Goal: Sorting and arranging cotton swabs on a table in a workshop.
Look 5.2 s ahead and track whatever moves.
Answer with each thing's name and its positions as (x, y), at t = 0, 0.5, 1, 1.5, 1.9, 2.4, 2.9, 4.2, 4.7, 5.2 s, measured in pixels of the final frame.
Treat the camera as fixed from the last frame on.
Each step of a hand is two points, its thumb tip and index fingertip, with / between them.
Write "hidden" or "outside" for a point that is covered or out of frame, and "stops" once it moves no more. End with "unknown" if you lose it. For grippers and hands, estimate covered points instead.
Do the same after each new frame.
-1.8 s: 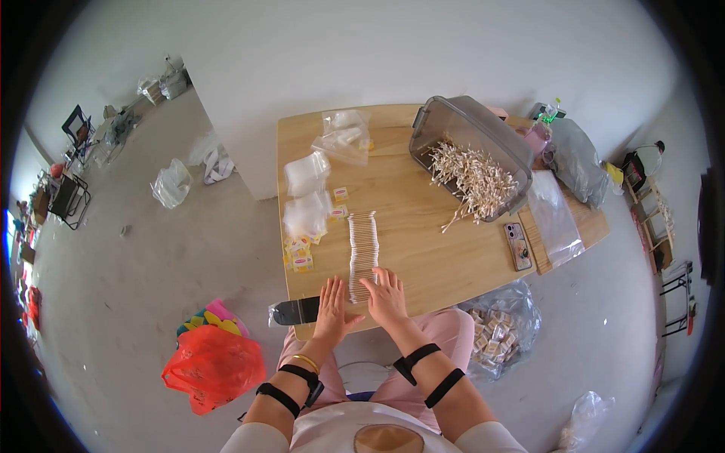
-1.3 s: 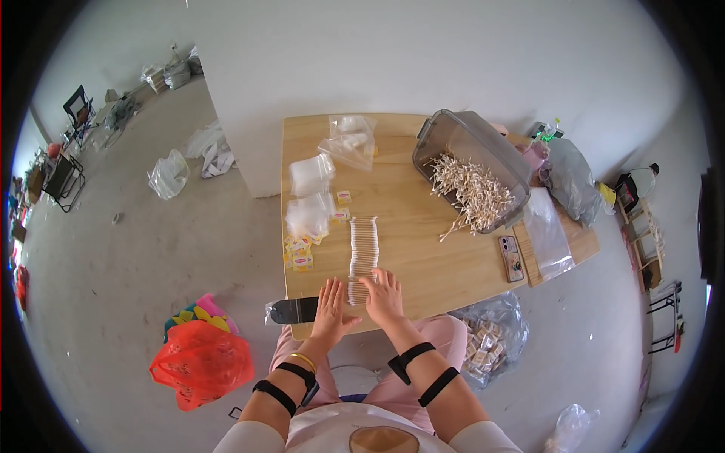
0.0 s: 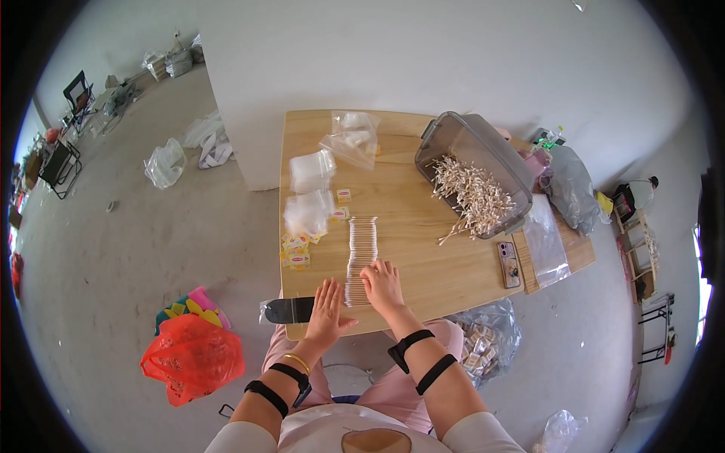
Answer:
bunch of cotton swabs: (357, 292) (358, 293) (358, 293) (358, 294) (357, 295) (358, 294) (354, 297) hidden (321, 301) (315, 304)
yellow label card: hidden hidden hidden hidden hidden hidden hidden (295, 248) (308, 293) hidden
right hand: (366, 279)/(364, 277) (367, 279)/(363, 276) (368, 282)/(364, 281) (366, 284)/(362, 282) (367, 284)/(363, 282) (365, 305)/(374, 278) (350, 312)/(365, 281) unknown

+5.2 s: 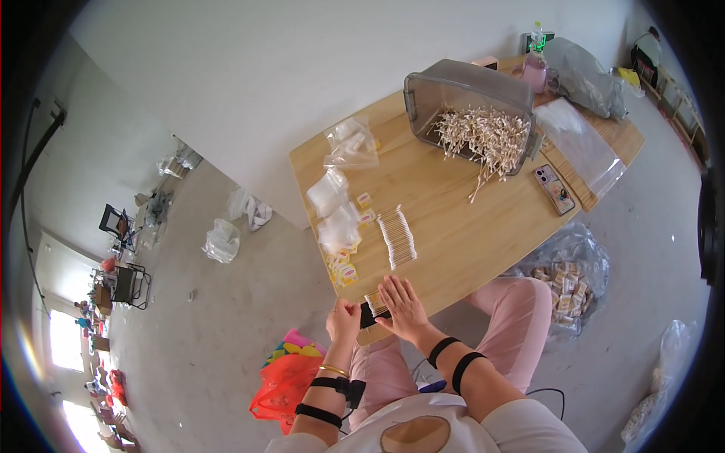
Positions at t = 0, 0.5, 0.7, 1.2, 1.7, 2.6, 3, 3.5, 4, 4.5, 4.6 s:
bunch of cotton swabs: (376, 306) (372, 310) (370, 312) (364, 315) (359, 318) hidden hidden hidden hidden hidden hidden
bunch of cotton swabs: (401, 254) (401, 254) (401, 254) (401, 254) (401, 254) (403, 253) (403, 254) (407, 264) (415, 271) stops
left hand: (361, 304)/(353, 310) (362, 317)/(354, 320) (359, 315)/(354, 319) (360, 316)/(355, 320) (359, 320)/(344, 313) (357, 319)/(341, 309) (408, 303)/(393, 282) (422, 286)/(403, 257) (427, 295)/(406, 265) stops

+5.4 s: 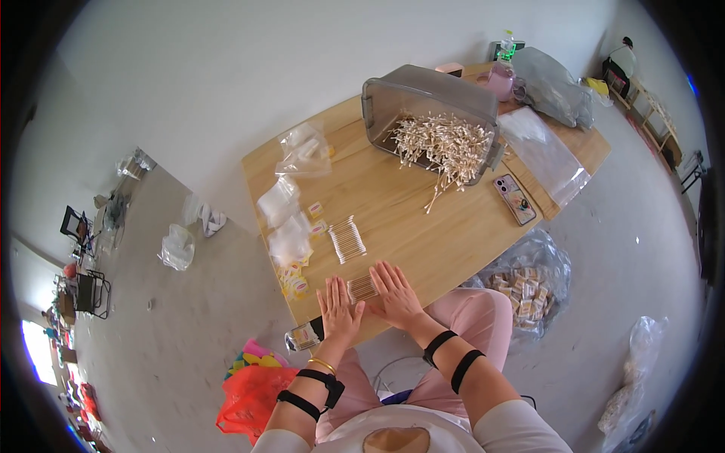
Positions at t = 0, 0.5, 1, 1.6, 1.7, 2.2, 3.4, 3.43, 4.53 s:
bunch of cotton swabs: (361, 288) (362, 290) (357, 286) (364, 289) (359, 289) (334, 321) (325, 328) (323, 329) hidden
small clear plastic bag: (298, 336) (298, 336) (298, 336) (298, 336) (298, 336) (305, 334) (298, 337) (297, 338) (281, 338)
left hand: (367, 303)/(342, 278) (372, 302)/(344, 280) (358, 298)/(341, 276) (315, 308)/(294, 293) (291, 319)/(273, 309) (289, 324)/(298, 332) (295, 325)/(301, 329) (294, 325)/(300, 329) (343, 308)/(337, 297)
right hand: (371, 304)/(374, 268) (366, 304)/(369, 271) (355, 300)/(362, 265) (362, 304)/(370, 268) (359, 306)/(366, 271) (342, 331)/(337, 301) (323, 347)/(322, 312) (320, 348)/(320, 312) (370, 249)/(360, 241)

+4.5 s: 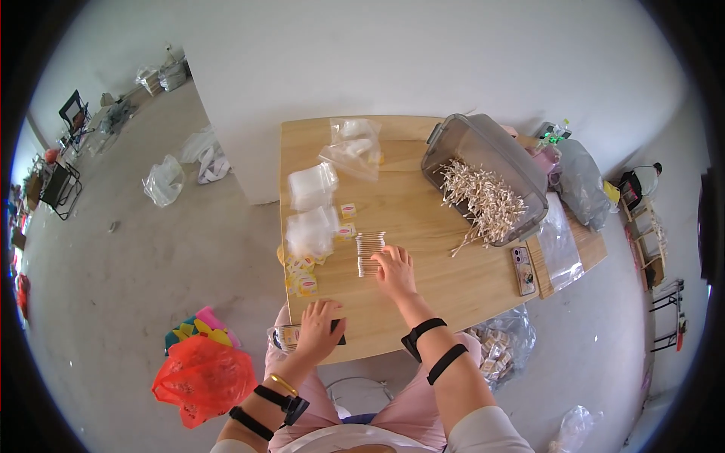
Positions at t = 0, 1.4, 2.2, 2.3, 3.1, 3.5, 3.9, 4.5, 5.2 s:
bunch of cotton swabs: (370, 264) (362, 289) (314, 332) (314, 332) (309, 334) hidden hidden hidden hidden
bunch of cotton swabs: (370, 241) (370, 241) (370, 241) (370, 241) (370, 241) (370, 241) (364, 247) (354, 283) (358, 301)
left hand: (342, 321)/(339, 308) (337, 297)/(315, 268) (272, 310)/(282, 323) (273, 310)/(284, 322) (275, 316)/(278, 326) (260, 314)/(267, 318) (322, 319)/(324, 319) (343, 324)/(338, 309) (357, 316)/(332, 286)
right hand: (381, 269)/(374, 258) (353, 304)/(372, 272) (315, 347)/(324, 314) unknown

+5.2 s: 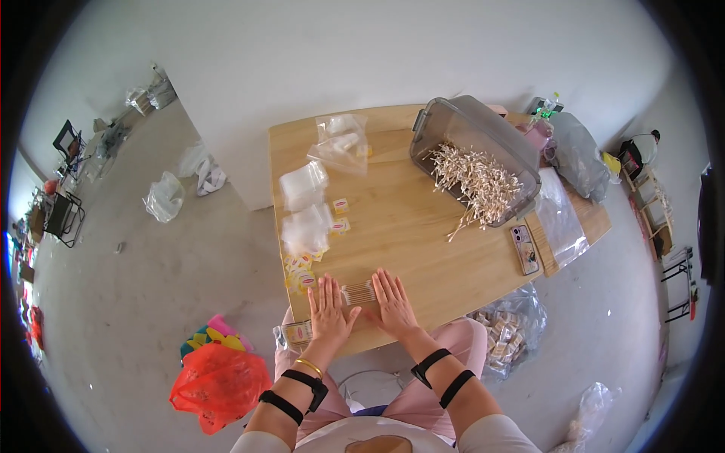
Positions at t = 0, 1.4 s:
bunch of cotton swabs: (359, 293) (311, 330)
left hand: (361, 308)/(334, 280) (281, 311)/(293, 319)
right hand: (365, 309)/(375, 275) (310, 346)/(319, 310)

